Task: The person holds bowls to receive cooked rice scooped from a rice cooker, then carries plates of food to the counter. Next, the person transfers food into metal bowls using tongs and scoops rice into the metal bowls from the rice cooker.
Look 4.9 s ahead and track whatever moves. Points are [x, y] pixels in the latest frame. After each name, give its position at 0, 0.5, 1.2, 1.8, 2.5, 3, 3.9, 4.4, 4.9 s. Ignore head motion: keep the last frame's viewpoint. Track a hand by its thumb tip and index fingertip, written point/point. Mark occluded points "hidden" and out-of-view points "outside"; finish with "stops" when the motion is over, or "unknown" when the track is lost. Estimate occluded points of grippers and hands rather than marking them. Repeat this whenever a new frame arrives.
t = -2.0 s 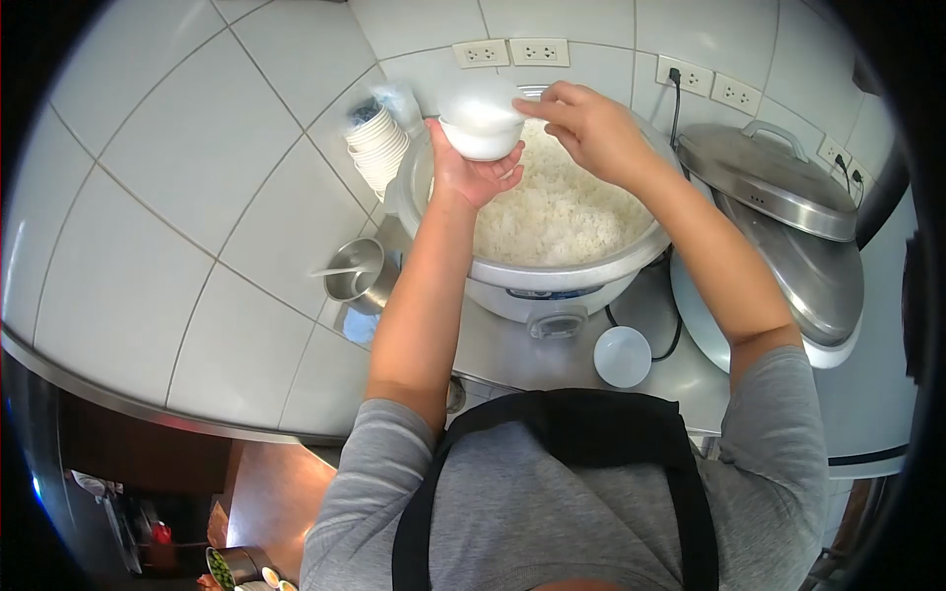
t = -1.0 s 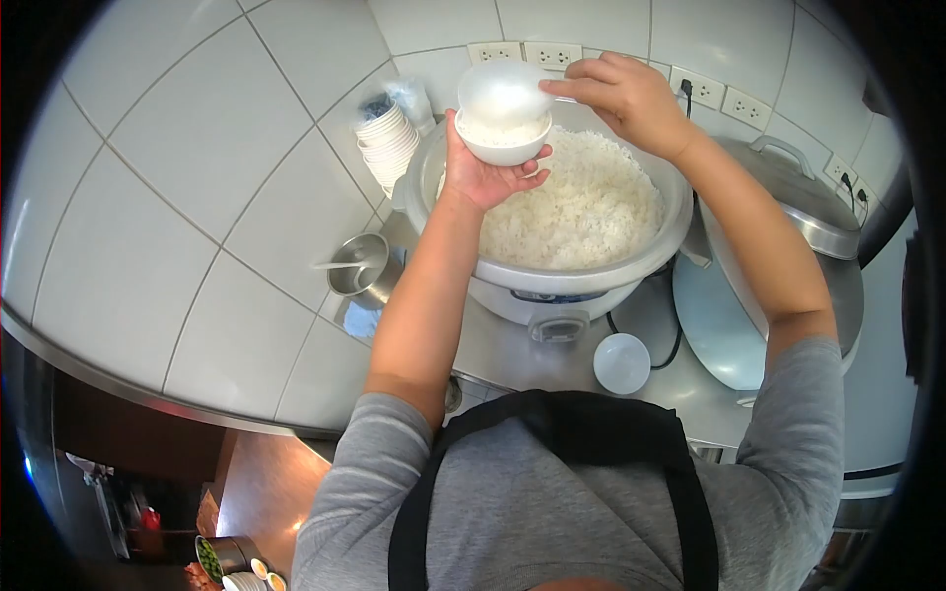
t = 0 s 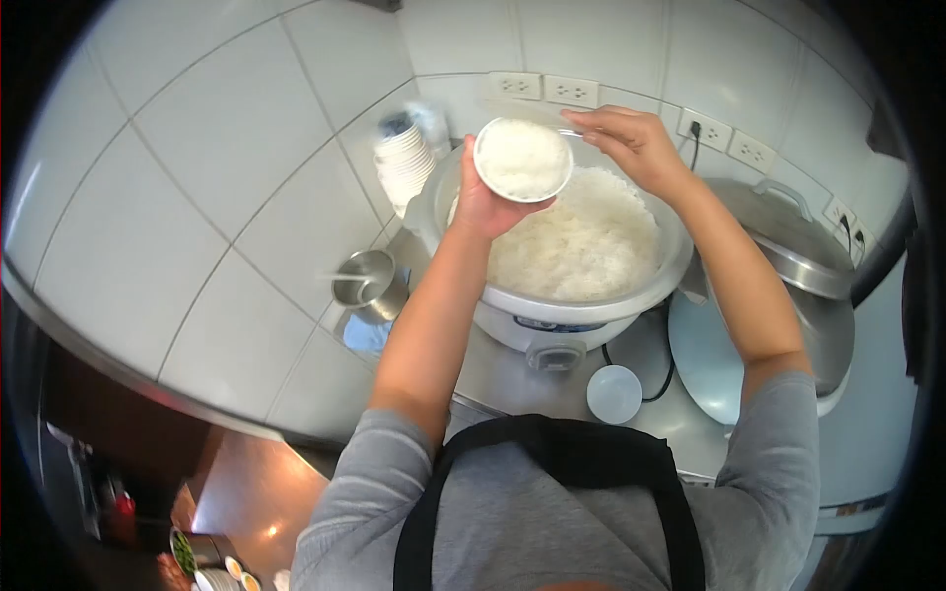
white rice bowl: [523, 160] [305, 433] [314, 561] [314, 561] [314, 561] [314, 561] [314, 561] hidden hidden
white rice bowl: [613, 393] [613, 393] [613, 393] [481, 408] [428, 195] [421, 204] [522, 159] [522, 144] [522, 151]
translucent plastic rice paddle: [529, 121] hidden hidden [537, 156] [523, 166] [487, 239] [534, 130] [544, 112] [529, 130]
left hand: [455, 135]/[532, 130] [294, 433]/[312, 395] [460, 413]/[468, 406] [475, 421]/[479, 404] [422, 198]/[400, 176] [432, 205]/[389, 183] [482, 134]/[509, 146] [465, 119]/[523, 121] [461, 135]/[541, 132]
right hand: [588, 136]/[570, 118] [666, 3]/outside [572, 102]/[562, 94] [559, 139]/[560, 138] [534, 150]/[540, 149] [511, 232]/[519, 231] [577, 133]/[579, 134] [605, 124]/[581, 104] [586, 146]/[565, 129]

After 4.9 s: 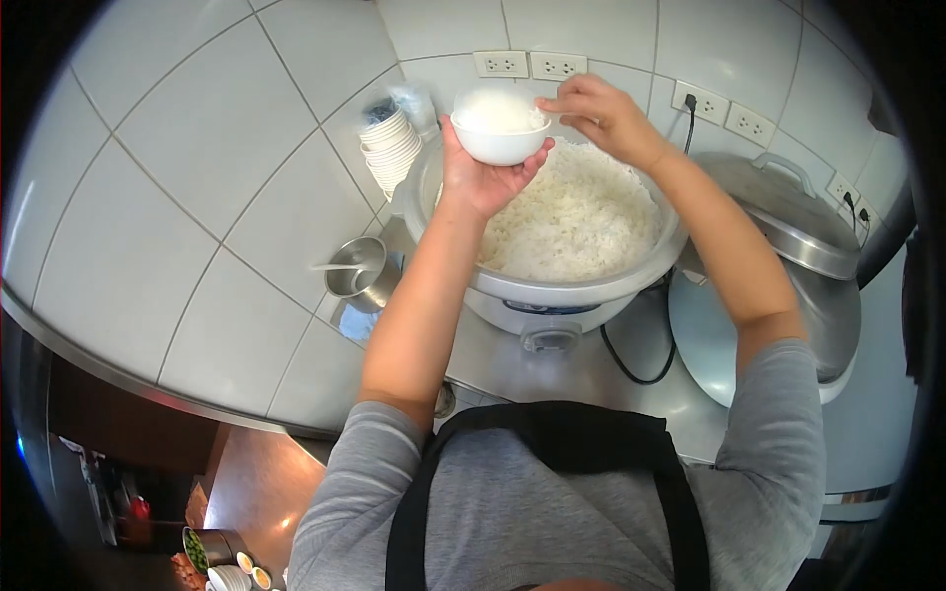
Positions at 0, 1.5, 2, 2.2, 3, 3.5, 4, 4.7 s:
white rice bowl: [500, 129] [423, 155] [502, 151] [498, 146] [487, 132] [479, 129] [483, 142] [489, 150]
translucent plastic rice paddle: [506, 106] [523, 220] [512, 130] [512, 107] [508, 113] [532, 101] [513, 123] [494, 134]
left hand: [436, 117]/[521, 109] [381, 151]/[403, 137] [456, 121]/[503, 132] [449, 121]/[501, 130] [439, 134]/[476, 112] [441, 137]/[462, 108] [467, 135]/[453, 116] [434, 132]/[498, 129]
right hand: [568, 120]/[543, 103] [548, 205]/[551, 209] [566, 168]/[540, 151] [592, 118]/[554, 104] [560, 156]/[550, 130] [566, 163]/[556, 131] [568, 165]/[543, 135] [576, 159]/[532, 145]

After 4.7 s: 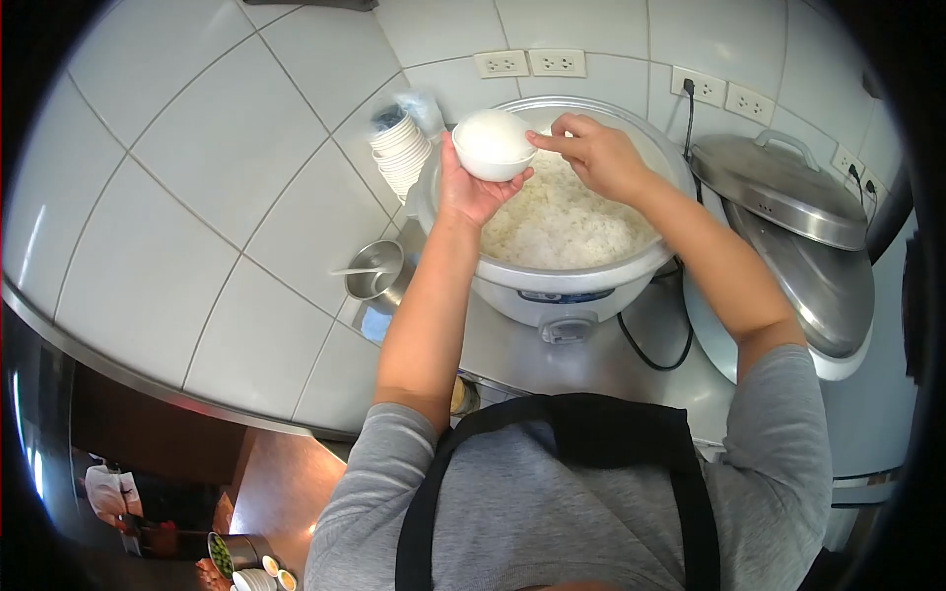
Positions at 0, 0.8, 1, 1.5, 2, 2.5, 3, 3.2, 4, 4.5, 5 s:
white rice bowl: [494, 146] [482, 132] [485, 137] [486, 137] [480, 144] [390, 192] [318, 444] [345, 522] [316, 524] stops
translucent plastic rice paddle: [500, 133] [534, 117] [496, 129] [492, 119] [477, 151] [381, 157] [299, 216] [322, 230] [384, 266] stops
steel rice cooker lid: [778, 186] [778, 186] [778, 186] [778, 186] [778, 186] [778, 186] [778, 186] [778, 186] [778, 186] [769, 167] [545, 174]
left hand: [440, 133]/[501, 127] [428, 134]/[476, 113] [431, 138]/[478, 120] [432, 132]/[483, 119] [424, 141]/[485, 124] [328, 193]/[392, 159] [303, 461]/[318, 432] [338, 540]/[348, 523] [337, 525]/[347, 514] [241, 462]/[307, 463] outside
right hand: [577, 149]/[534, 138] [562, 161]/[549, 134] [558, 170]/[535, 140] [570, 153]/[535, 129] [548, 163]/[519, 146] [452, 162]/[416, 149] [332, 205]/[312, 202] [352, 219]/[346, 223] [746, 108]/[761, 109] [778, 86]/[776, 83] [511, 99]/[536, 95]

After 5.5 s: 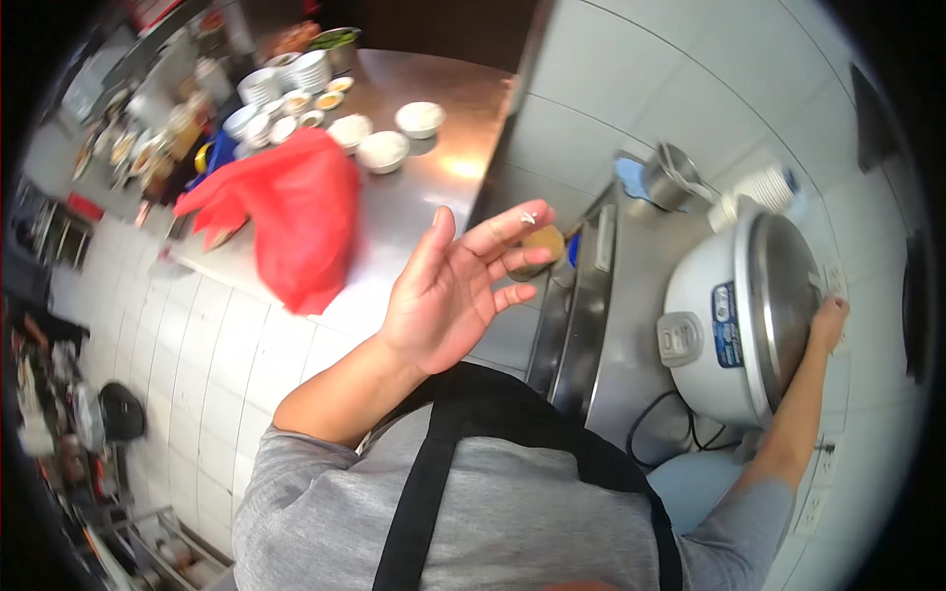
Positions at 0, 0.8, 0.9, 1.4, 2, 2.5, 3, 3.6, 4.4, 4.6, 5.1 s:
white square plate of pale fried strips: hidden hidden hidden [118, 150] [118, 150] [120, 148] [92, 172] [88, 231] [104, 227] stops
white square plate of browned sliced meat: hidden [143, 158] [143, 158] [143, 158] [143, 158] [142, 156] [116, 187] [109, 240] [118, 239] [115, 233] [111, 227]
left hand: [429, 201]/[540, 206] [62, 469]/[59, 442] [56, 431]/[53, 413] [60, 320]/[57, 308] [83, 214]/[86, 215] [119, 159]/[124, 159] [91, 181]/[95, 178] [91, 245]/[97, 240] [106, 239]/[114, 231] stops
right hand: [832, 289]/[838, 296] [72, 372]/[71, 355] [70, 356]/[63, 351] [26, 287]/[29, 272] [87, 174]/[90, 177] [147, 159]/[157, 152] [120, 194]/[126, 188] [122, 260]/[129, 245] [137, 270]/[146, 256] [134, 262]/[143, 247] [133, 255]/[141, 240]

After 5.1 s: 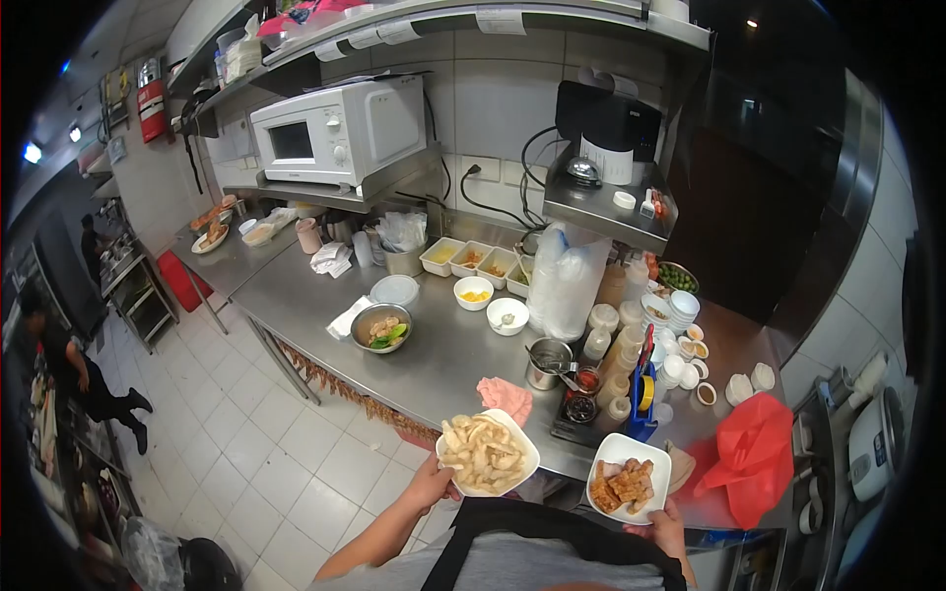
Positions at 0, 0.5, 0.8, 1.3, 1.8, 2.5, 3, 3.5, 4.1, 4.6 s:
white rice bowl: [739, 389] [739, 389] [739, 389] [739, 389] [739, 389] [739, 389] [739, 389] [771, 393] [770, 371] [775, 353]
white rice bowl: hidden hidden hidden hidden hidden [739, 390] [739, 390] [743, 388] [742, 363] [765, 336]
white square plate of pale fried strips: [486, 452] [479, 454] [494, 451] [693, 408] [761, 373] [769, 290] [734, 337] stops
white square plate of browned sliced meat: [628, 479] [623, 482] [636, 488] [786, 436] [809, 409] [825, 349] [772, 354] [764, 350] stops
left hand: [454, 469]/[456, 456] [446, 472]/[446, 454] [452, 461]/[460, 452] [659, 404]/[662, 404] [738, 382]/[740, 387] [760, 300]/[764, 306] [729, 348]/[731, 347] [747, 375]/[731, 372] [741, 353]/[726, 358] [762, 350]/[760, 349]
right hand: [650, 515]/[648, 494] [647, 516]/[647, 495] [663, 520]/[659, 498] [803, 465]/[793, 450] [823, 435]/[813, 425] [832, 370]/[830, 363] [779, 364]/[779, 361] [775, 421]/[773, 408] [765, 407]/[758, 399] [785, 387]/[784, 385]

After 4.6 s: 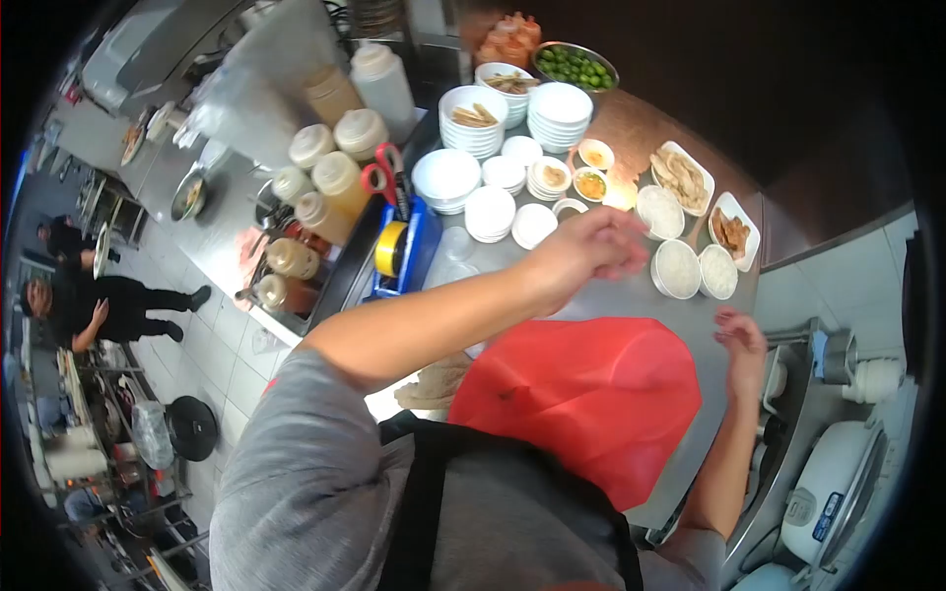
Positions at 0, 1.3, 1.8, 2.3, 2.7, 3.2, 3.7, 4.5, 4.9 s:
left hand: [629, 246]/[638, 237] [202, 265]/[206, 267] [188, 238]/[201, 234] [168, 230]/[181, 221] [201, 237]/[217, 227] [207, 260]/[216, 249] [211, 250]/[217, 249] [105, 269]/[108, 233] [212, 258]/[211, 240]
right hand: [723, 333]/[724, 328] [187, 297]/[181, 286] [196, 256]/[195, 238] [193, 260]/[199, 239] [194, 260]/[201, 239] [194, 260]/[199, 240] [195, 261]/[195, 243] [103, 249]/[91, 231] [618, 168]/[633, 160]

